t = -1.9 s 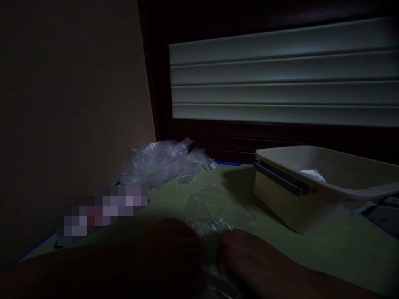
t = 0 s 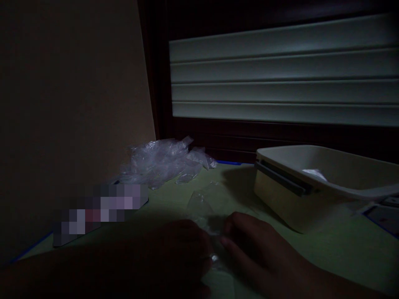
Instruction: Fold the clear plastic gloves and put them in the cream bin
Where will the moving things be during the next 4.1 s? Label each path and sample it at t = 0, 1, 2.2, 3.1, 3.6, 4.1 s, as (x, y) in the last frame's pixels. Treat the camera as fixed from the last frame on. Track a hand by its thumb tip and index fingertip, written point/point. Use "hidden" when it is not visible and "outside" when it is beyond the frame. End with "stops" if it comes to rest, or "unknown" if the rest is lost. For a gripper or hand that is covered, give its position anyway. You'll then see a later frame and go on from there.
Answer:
right hand: (225, 238)/(229, 247) (228, 239)/(222, 239) (222, 242)/(215, 246) (230, 233)/(218, 231) (223, 246)/(214, 239) outside

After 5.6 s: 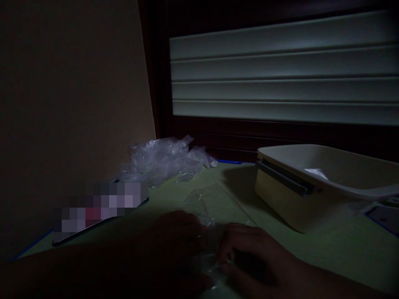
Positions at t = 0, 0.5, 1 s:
right hand: (232, 270)/(226, 280) (226, 258)/(232, 267) (231, 287)/outside

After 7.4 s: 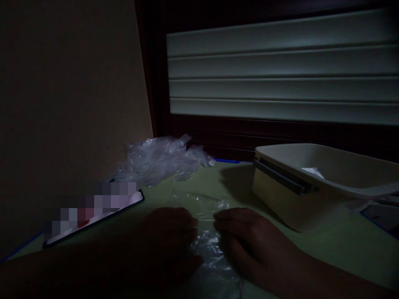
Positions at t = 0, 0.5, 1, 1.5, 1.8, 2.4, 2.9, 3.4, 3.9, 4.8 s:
clear plastic glove: (209, 243) (211, 247) (212, 247) (213, 250) (213, 251) (215, 252) (215, 252) (215, 252) (217, 251) (220, 251)
left hand: (202, 257)/(192, 248) (192, 225)/(195, 221) (181, 205)/(186, 190) (179, 201)/(185, 204) (175, 203)/(183, 209) (168, 213)/(176, 217) (174, 211)/(176, 216) (180, 206)/(182, 209) (183, 206)/(189, 200) (187, 214)/(190, 209)
right hand: (229, 238)/(218, 246) (229, 209)/(225, 192) (234, 204)/(224, 203) (236, 205)/(226, 200) (239, 209)/(226, 207) (243, 216)/(227, 220) (240, 213)/(229, 217) (230, 210)/(228, 210) (232, 205)/(232, 212) (229, 210)/(227, 211)

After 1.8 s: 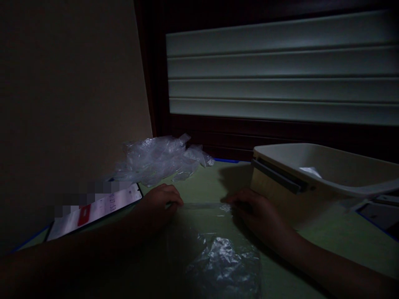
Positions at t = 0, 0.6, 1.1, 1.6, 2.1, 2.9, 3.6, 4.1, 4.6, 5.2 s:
left hand: (174, 203)/(182, 208) (167, 212)/(175, 216) (173, 210)/(176, 215) (179, 205)/(181, 208) (182, 205)/(188, 199) (186, 213)/(189, 208) (184, 210)/(188, 216) (182, 213)/(187, 224) unknown
right hand: (237, 208)/(225, 206) (241, 214)/(225, 218) (238, 212)/(228, 216) (229, 209)/(226, 209) (230, 204)/(231, 211) (228, 209)/(225, 210) (232, 210)/(227, 213) (243, 222)/(224, 225) (247, 225)/(229, 231) (230, 218)/(224, 228)

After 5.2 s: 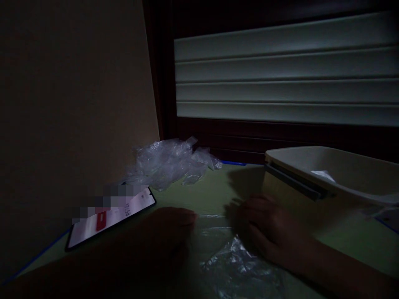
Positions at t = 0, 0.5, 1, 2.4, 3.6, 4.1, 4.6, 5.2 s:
clear plastic glove: (231, 253) (230, 263) (234, 258) (231, 256) (233, 262) (234, 266) (232, 266) (227, 267)
left hand: (186, 242)/(196, 239) (187, 242)/(192, 244) (182, 238)/(194, 238) (192, 221)/(191, 225) (193, 233)/(200, 237) (190, 244)/(202, 253) unknown
right hand: (245, 223)/(239, 233) (191, 243)/(190, 219) (252, 241)/(236, 220) (250, 219)/(246, 218) (256, 230)/(252, 238) (263, 242)/(256, 255) (271, 254)/(264, 266) (205, 254)/(204, 239)

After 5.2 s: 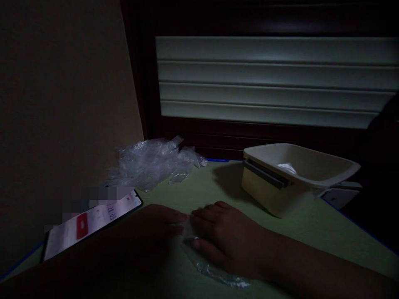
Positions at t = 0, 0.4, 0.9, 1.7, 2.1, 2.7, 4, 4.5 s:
clear plastic glove: (213, 253) (214, 249) (219, 250) (220, 245) (218, 245) (218, 246) (217, 248) (216, 253)
right hand: (194, 245)/(193, 233) (227, 254)/(212, 225) (259, 239)/(241, 223) (238, 229)/(239, 231) (237, 230)/(230, 219) (234, 228)/(237, 235) (241, 232)/(234, 237) (236, 254)/(225, 255)

